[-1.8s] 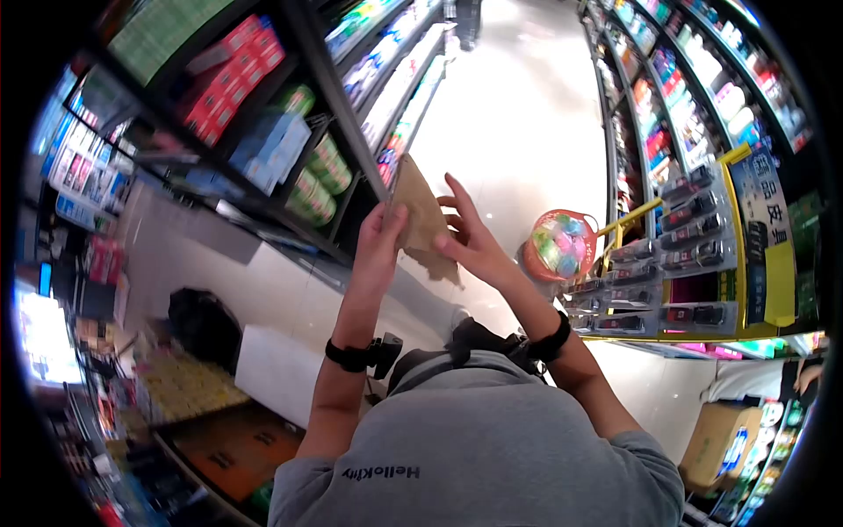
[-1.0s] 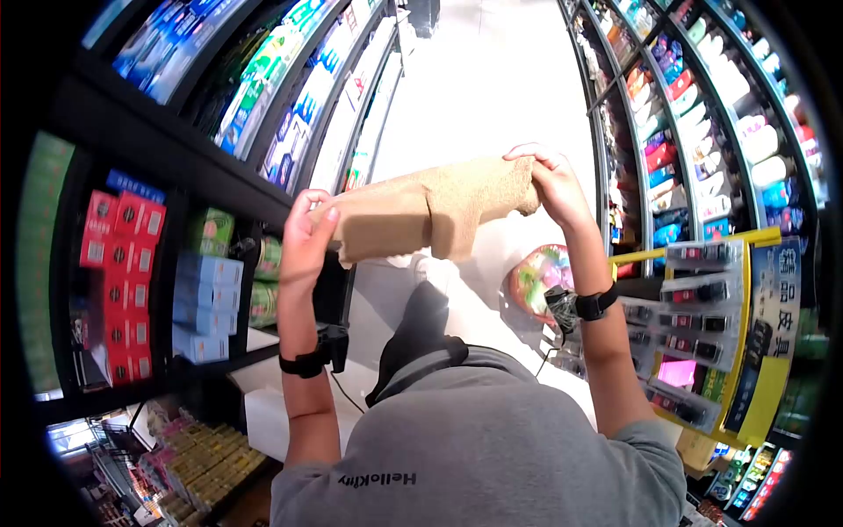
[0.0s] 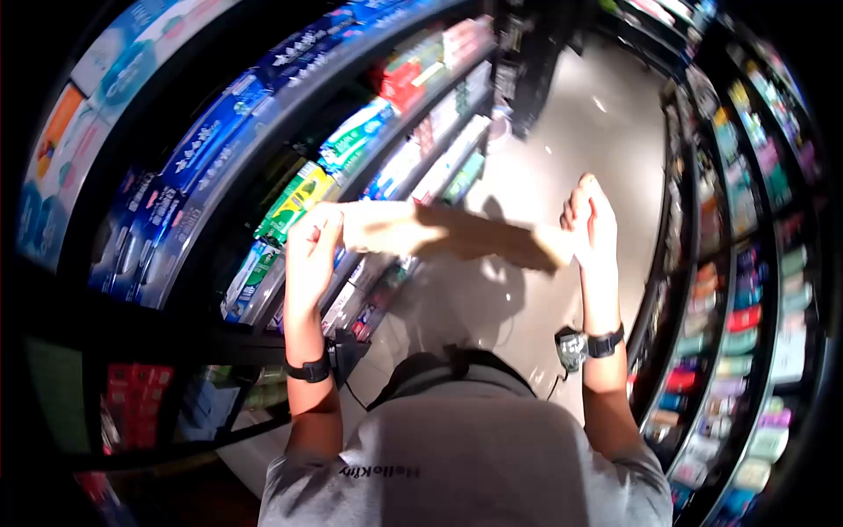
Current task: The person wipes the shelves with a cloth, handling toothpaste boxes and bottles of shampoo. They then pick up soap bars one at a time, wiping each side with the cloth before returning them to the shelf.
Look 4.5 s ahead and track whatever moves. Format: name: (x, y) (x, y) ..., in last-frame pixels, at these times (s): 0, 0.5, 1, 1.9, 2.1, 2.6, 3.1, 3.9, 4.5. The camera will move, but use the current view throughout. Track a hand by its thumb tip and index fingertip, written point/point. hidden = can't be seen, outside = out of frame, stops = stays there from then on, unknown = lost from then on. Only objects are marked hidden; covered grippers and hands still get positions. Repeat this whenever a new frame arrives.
tan cleaning cloth: (448, 233) (350, 278) (333, 296) (207, 263) (221, 265) (257, 253) (234, 170) (252, 160) (202, 217)
left hand: (339, 208)/(352, 214) (354, 242)/(352, 235) (294, 275)/(292, 273) (239, 297)/(203, 257) (241, 304)/(219, 263) (225, 265)/(220, 259) (234, 234)/(208, 220) (243, 192)/(231, 170) (202, 239)/(177, 236)
right hand: (599, 193)/(590, 201) (375, 274)/(351, 230) (378, 305)/(383, 290) (248, 303)/(226, 259) (253, 273)/(241, 245) (268, 220)/(261, 228) (251, 206)/(217, 196) (272, 159)/(248, 148) (208, 234)/(191, 224)

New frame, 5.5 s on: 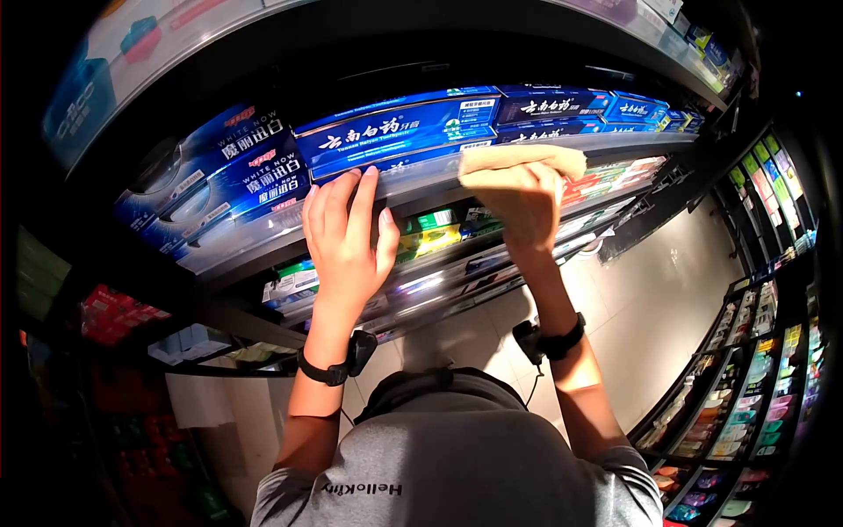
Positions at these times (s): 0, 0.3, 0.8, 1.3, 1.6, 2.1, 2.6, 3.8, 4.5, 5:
tan cleaning cloth: (518, 171) (431, 167) (398, 179) (488, 153) (487, 154) (405, 210) (490, 181) (685, 148) (694, 141) (702, 152)
left hand: (385, 208)/(373, 169) (389, 218)/(372, 177) (388, 214)/(368, 187) (380, 213)/(375, 174) (379, 217)/(377, 174) (369, 260)/(371, 223) (478, 204)/(470, 169) (677, 157)/(684, 142) (692, 164)/(696, 142) (704, 169)/(707, 154)
right hand: (503, 189)/(515, 164) (424, 208)/(436, 152) (393, 224)/(390, 170) (462, 181)/(487, 142) (453, 189)/(477, 148) (394, 244)/(389, 203) (480, 210)/(479, 177) (682, 153)/(683, 144) (695, 152)/(692, 142) (703, 165)/(702, 151)

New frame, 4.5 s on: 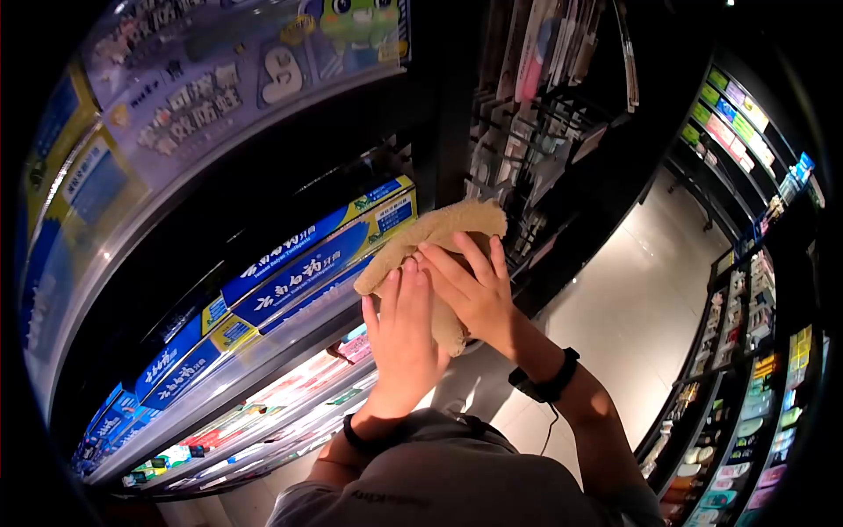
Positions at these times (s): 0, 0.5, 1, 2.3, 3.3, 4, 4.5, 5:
tan cleaning cloth: (435, 250) (447, 288) (328, 177) (706, 484) (766, 457) (770, 441) (785, 377) (788, 336)
left hand: (431, 326)/(418, 269) (471, 333)/(466, 292) (312, 242)/(270, 160) (715, 470)/(721, 467) (767, 445)/(771, 450) (769, 431)/(772, 433) (782, 368)/(785, 371) (785, 329)/(789, 331)
right hand: (441, 284)/(424, 259) (454, 331)/(449, 284) (346, 286)/(316, 210) (714, 496)/(714, 503) (758, 458)/(764, 459) (766, 442)/(770, 443) (783, 377)/(786, 378) (784, 336)/(784, 339)

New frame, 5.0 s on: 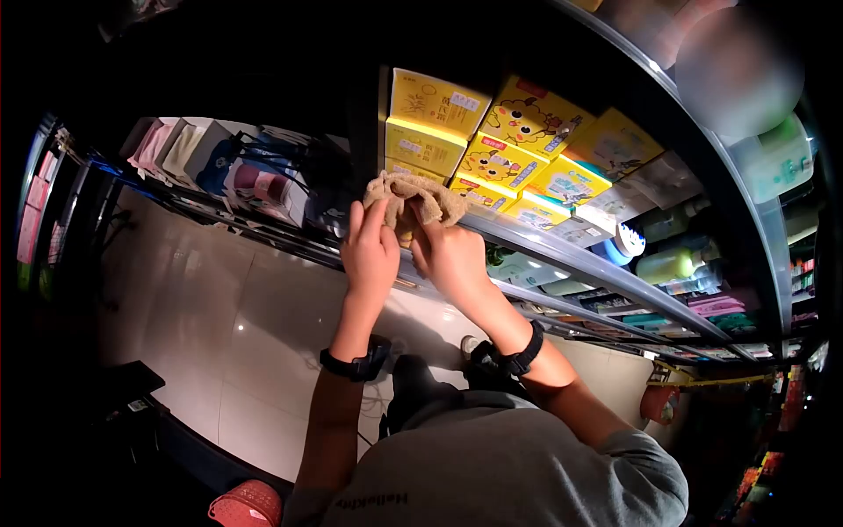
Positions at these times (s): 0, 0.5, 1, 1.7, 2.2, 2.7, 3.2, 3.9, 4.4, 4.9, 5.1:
tan cleaning cloth: (411, 200) (447, 214) (574, 268) (693, 325) (701, 334) (688, 326) (714, 345) (706, 350) (716, 377) (713, 359) (703, 350)
black and white Pond's tube: (705, 288) (705, 288) (705, 288) (705, 288) (705, 288) (705, 288) (705, 288) (724, 325) (703, 389) (699, 356) (696, 349)
left hand: (384, 222)/(390, 193) (414, 230)/(422, 199) (549, 277)/(558, 254) (684, 333)/(689, 321) (694, 337)/(702, 325) (681, 334)/(684, 320) (710, 348)/(723, 342) (733, 335)/(736, 334) (714, 392)/(721, 386) (712, 373)/(715, 348) (707, 369)/(707, 356)
right hand: (415, 235)/(429, 236) (463, 243)/(471, 247) (587, 290)/(579, 284) (695, 334)/(694, 323) (702, 339)/(702, 330) (689, 332)/(689, 326) (711, 356)/(704, 327) (710, 358)/(708, 343) (710, 400)/(708, 374) (702, 383)/(697, 375) (690, 375)/(683, 373)

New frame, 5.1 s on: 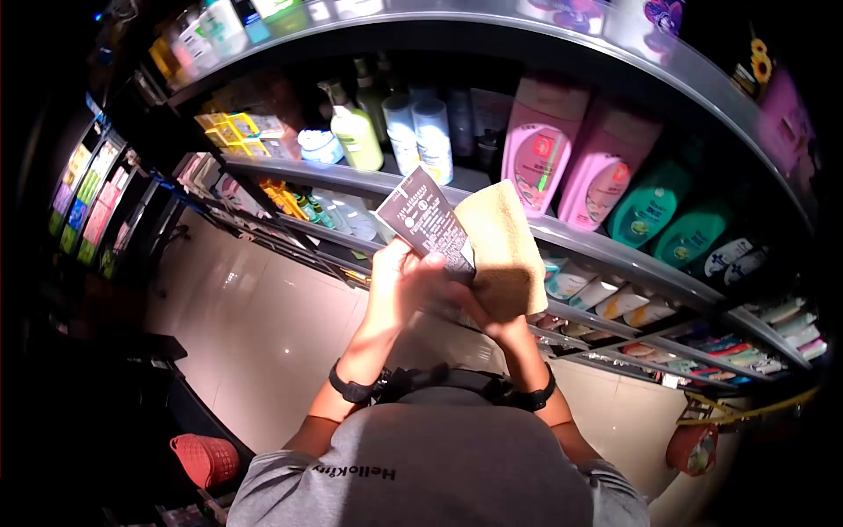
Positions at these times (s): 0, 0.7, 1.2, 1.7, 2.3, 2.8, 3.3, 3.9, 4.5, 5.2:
tan cleaning cloth: (503, 248) (493, 252) (423, 228) (464, 182) (494, 183) (513, 202) (521, 221) (536, 235) (544, 258) (446, 240)
black and white Pond's tube: (429, 225) (445, 219) (428, 231) (441, 216) (443, 206) (458, 212) (449, 197) (425, 198) (420, 214) (401, 168)
left hand: (442, 251)/(441, 228) (421, 267)/(352, 188) (389, 279)/(339, 203) (381, 257)/(367, 171) (383, 241)/(405, 198) (407, 252)/(421, 187) (404, 237)/(423, 183) (348, 195)/(412, 202) (340, 201)/(403, 207) (388, 213)/(403, 185)
right hand: (444, 282)/(460, 292) (432, 279)/(426, 244) (388, 259)/(386, 228) (441, 207)/(441, 190) (448, 200)/(474, 173) (467, 203)/(490, 183) (466, 237)/(487, 216) (534, 279)/(553, 230) (499, 274)/(545, 241) (434, 252)/(460, 223)

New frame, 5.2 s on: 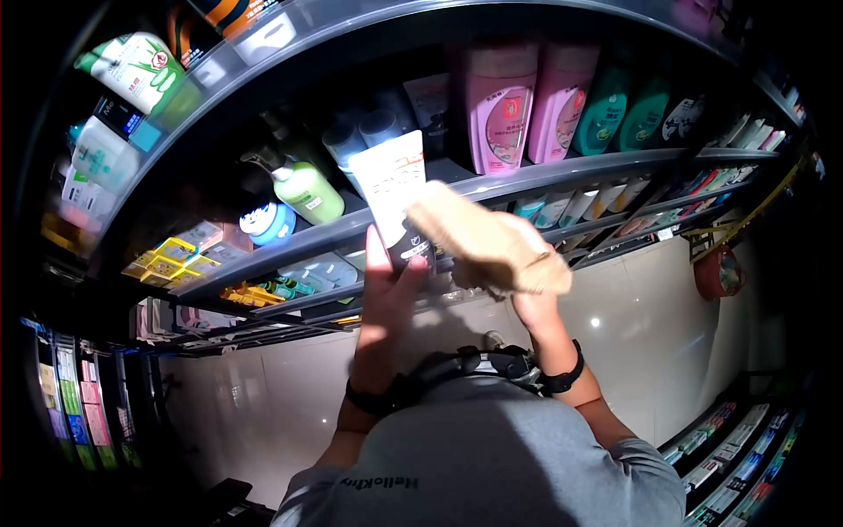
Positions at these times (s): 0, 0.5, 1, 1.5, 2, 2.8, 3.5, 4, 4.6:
tan cleaning cloth: (489, 241) (494, 204) (536, 200) (545, 213) (474, 203) (185, 368) (131, 398) (105, 391) (101, 385)
black and white Pond's tube: (398, 198) (399, 148) (447, 141) (436, 146) (440, 147) hidden hidden hidden hidden
left hand: (421, 249)/(409, 213) (435, 170)/(407, 145) (454, 159)/(436, 132) (444, 156)/(431, 137) (426, 245)/(422, 218) (187, 378)/(171, 371) (131, 405)/(134, 405) (102, 402)/(105, 391) (99, 388)/(99, 386)
right hand: (488, 259)/(489, 219) (513, 213)/(501, 192) (555, 204)/(543, 187) (571, 216)/(555, 202) (472, 237)/(455, 216) (189, 368)/(187, 365) (129, 397)/(132, 396) (101, 382)/(102, 382) (102, 386)/(102, 382)

